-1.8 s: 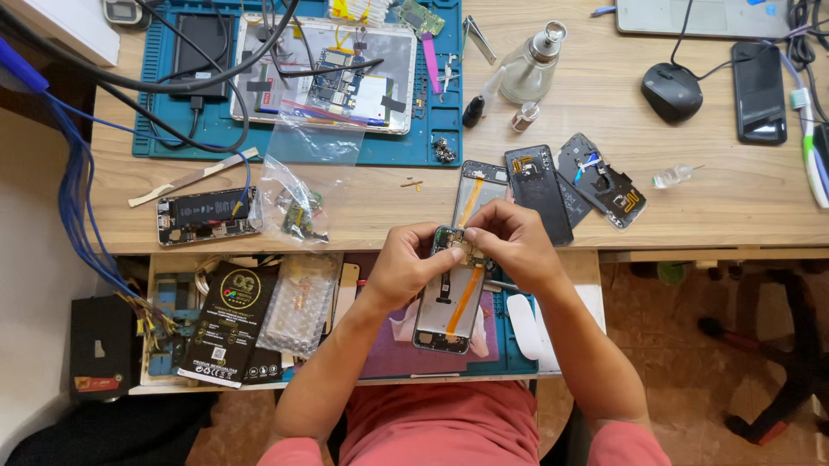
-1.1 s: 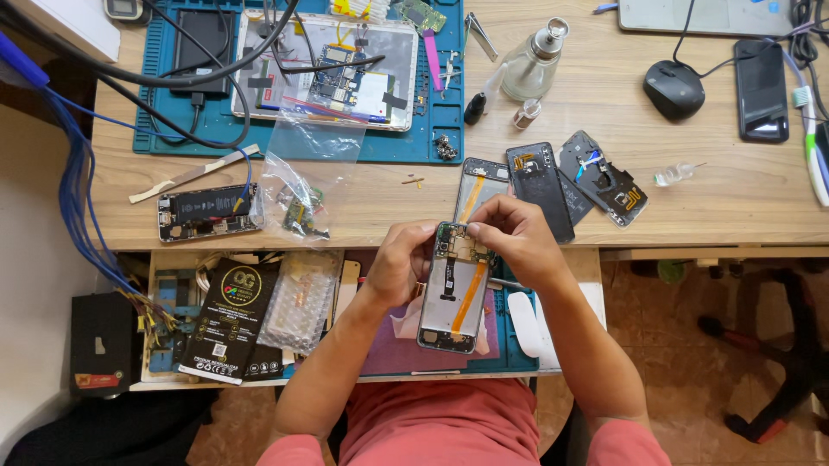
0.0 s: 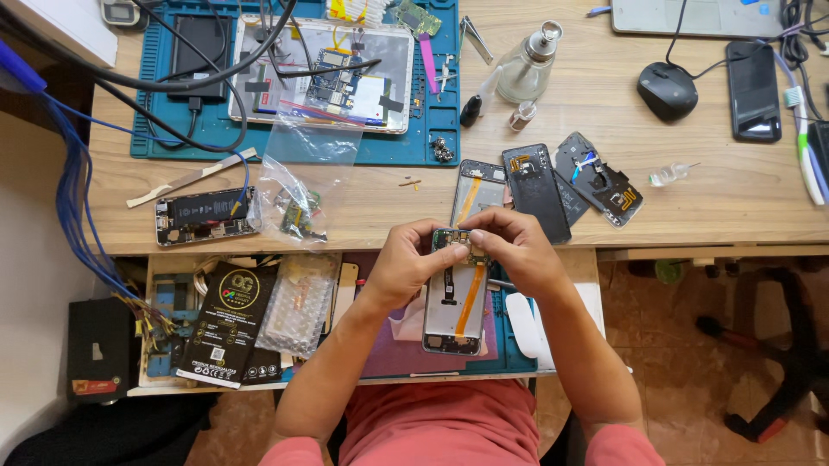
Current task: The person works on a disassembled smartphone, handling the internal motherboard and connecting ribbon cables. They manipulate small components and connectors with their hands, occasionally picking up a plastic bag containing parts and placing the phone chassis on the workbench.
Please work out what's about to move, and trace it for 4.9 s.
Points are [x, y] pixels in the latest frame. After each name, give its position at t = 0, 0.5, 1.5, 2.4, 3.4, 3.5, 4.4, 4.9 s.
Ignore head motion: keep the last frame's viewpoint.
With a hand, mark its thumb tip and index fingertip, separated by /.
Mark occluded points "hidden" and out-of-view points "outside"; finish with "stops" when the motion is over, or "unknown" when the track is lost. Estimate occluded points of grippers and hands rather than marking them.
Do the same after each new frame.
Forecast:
opened phone chassis with green motherboard and orange ribbon: [456, 290] [457, 291] [467, 276] [492, 277] [492, 278] [492, 279] [490, 278] [477, 268]
left hand: [472, 250]/[465, 238] [473, 254]/[466, 235] [466, 239]/[457, 225] [448, 232]/[454, 235] [448, 238]/[453, 239] [448, 238]/[452, 239] [445, 240]/[451, 237] [464, 241]/[465, 226]
right hand: [472, 232]/[464, 225] [467, 239]/[462, 227] [473, 236]/[465, 208] [482, 252]/[464, 213] [481, 254]/[464, 213] [481, 254]/[464, 213] [479, 254]/[462, 211] [480, 247]/[476, 197]

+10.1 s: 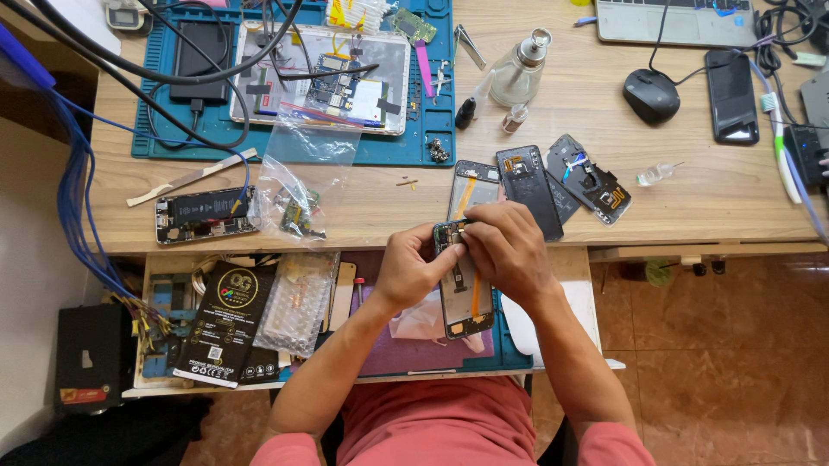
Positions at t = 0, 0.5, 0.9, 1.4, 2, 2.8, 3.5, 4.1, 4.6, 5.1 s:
opened phone chassis with green motherboard and orange ribbon: [464, 278] [463, 284] [461, 285] [462, 288] [461, 291] [461, 291] [460, 291] [455, 293] [451, 294] [447, 297]
left hand: [459, 246]/[464, 239] [459, 249]/[463, 241] [461, 250]/[465, 244] [460, 253]/[464, 247] [466, 257]/[467, 249] [465, 257]/[467, 250] [468, 260]/[469, 256] [464, 258]/[466, 256] [463, 259]/[466, 260] [458, 253]/[457, 263]
right hand: [462, 233]/[464, 227] [468, 229]/[462, 224] [470, 235]/[462, 230] [465, 241]/[457, 234] [467, 237]/[463, 232] [466, 246]/[463, 244] [470, 234]/[466, 230] [471, 235]/[466, 232] [464, 242]/[460, 236] [463, 243]/[460, 234]

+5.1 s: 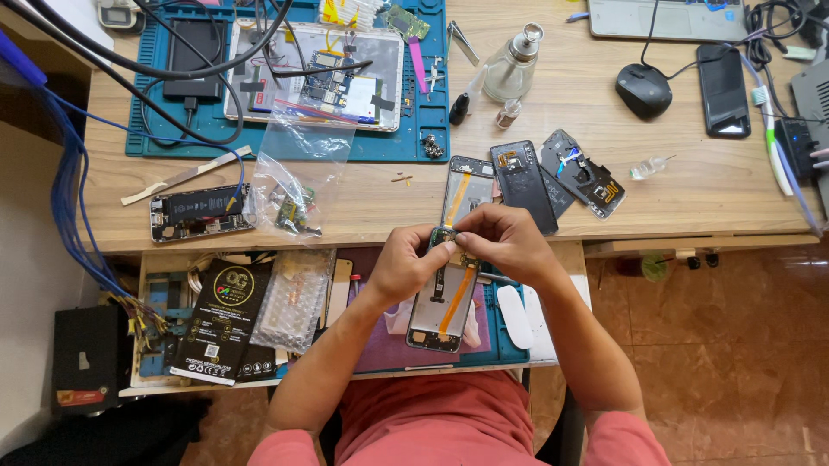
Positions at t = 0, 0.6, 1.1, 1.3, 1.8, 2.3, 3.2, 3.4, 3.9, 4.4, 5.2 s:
opened phone chassis with green motherboard and orange ribbon: [443, 290] [445, 290] [446, 288] [447, 287] [447, 284] [447, 284] [445, 284] [445, 283] [451, 265] stops
left hand: [453, 247]/[452, 257] [450, 246]/[452, 255] [453, 246]/[455, 255] [451, 247]/[453, 254] [452, 242]/[451, 254] [450, 245]/[447, 258] [447, 242]/[450, 249] [448, 241]/[452, 245] [442, 234]/[451, 226] [445, 234]/[452, 232] [451, 233]/[458, 233]
right hand: [458, 237]/[455, 228] [461, 232]/[453, 226] [457, 237]/[452, 225] [457, 238]/[452, 226] [457, 239]/[452, 222] [456, 243]/[452, 225] [458, 235]/[456, 229] [459, 232]/[458, 228] [525, 284]/[487, 298] [538, 278]/[491, 297] [562, 236]/[515, 278]

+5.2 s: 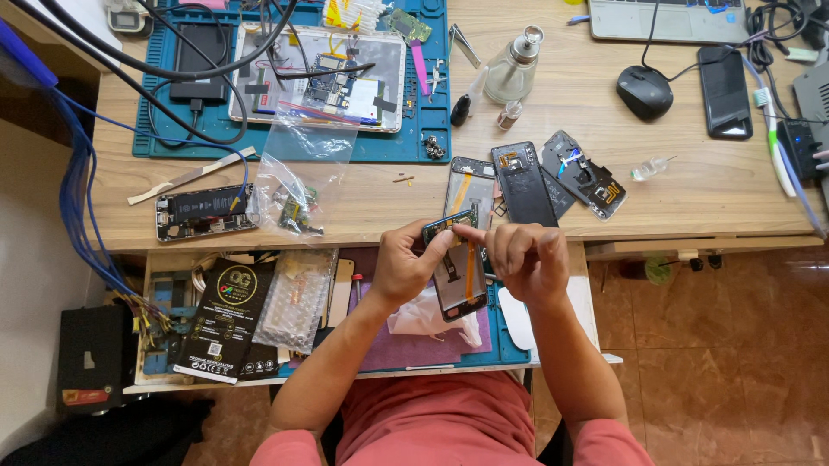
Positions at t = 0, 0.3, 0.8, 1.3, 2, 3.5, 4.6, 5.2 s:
opened phone chassis with green motherboard and orange ribbon: [455, 265] [457, 265] [458, 265] [460, 283] [450, 286] [442, 281] [449, 247] [441, 242]
left hand: [451, 232]/[458, 233] [451, 233]/[458, 231] [452, 233]/[460, 229] [450, 239]/[457, 224] [450, 245]/[455, 225] [436, 244]/[431, 207] [452, 207]/[453, 182] [451, 200]/[456, 201]
right hand: [561, 234]/[514, 276] [563, 224]/[512, 272] [563, 231]/[515, 276] [464, 235]/[464, 219] [460, 234]/[460, 230] [507, 204]/[504, 211] [518, 188]/[512, 181] [510, 195]/[519, 159]

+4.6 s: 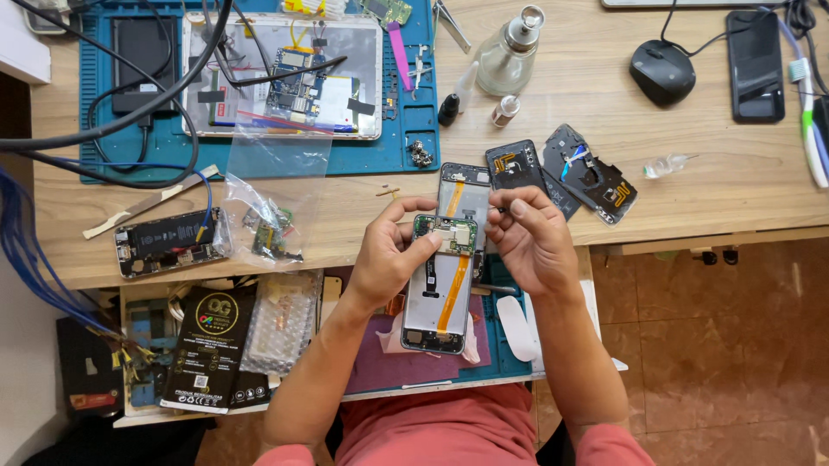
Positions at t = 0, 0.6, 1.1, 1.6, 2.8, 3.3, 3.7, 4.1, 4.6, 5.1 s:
opened phone chassis with green motherboard and orange ribbon: [439, 285] [429, 280] [425, 278] [419, 278] [417, 282] stops
tiny black phone component: [503, 211] [499, 216] [487, 225] [480, 236] hidden hidden hidden hidden hidden hidden
left hand: [441, 240]/[441, 208] [439, 230]/[446, 231] [452, 239]/[456, 238] [455, 248]/[457, 249] [454, 244]/[449, 248] [454, 248]/[446, 250] stops
right hand: [516, 205]/[509, 196] [507, 216]/[516, 172] [494, 231]/[500, 211] [484, 239]/[497, 201] [466, 244]/[471, 212] [463, 244]/[465, 216] [464, 244]/[455, 234] [464, 250]/[458, 246] [453, 264]/[453, 253] [450, 259]/[453, 249]

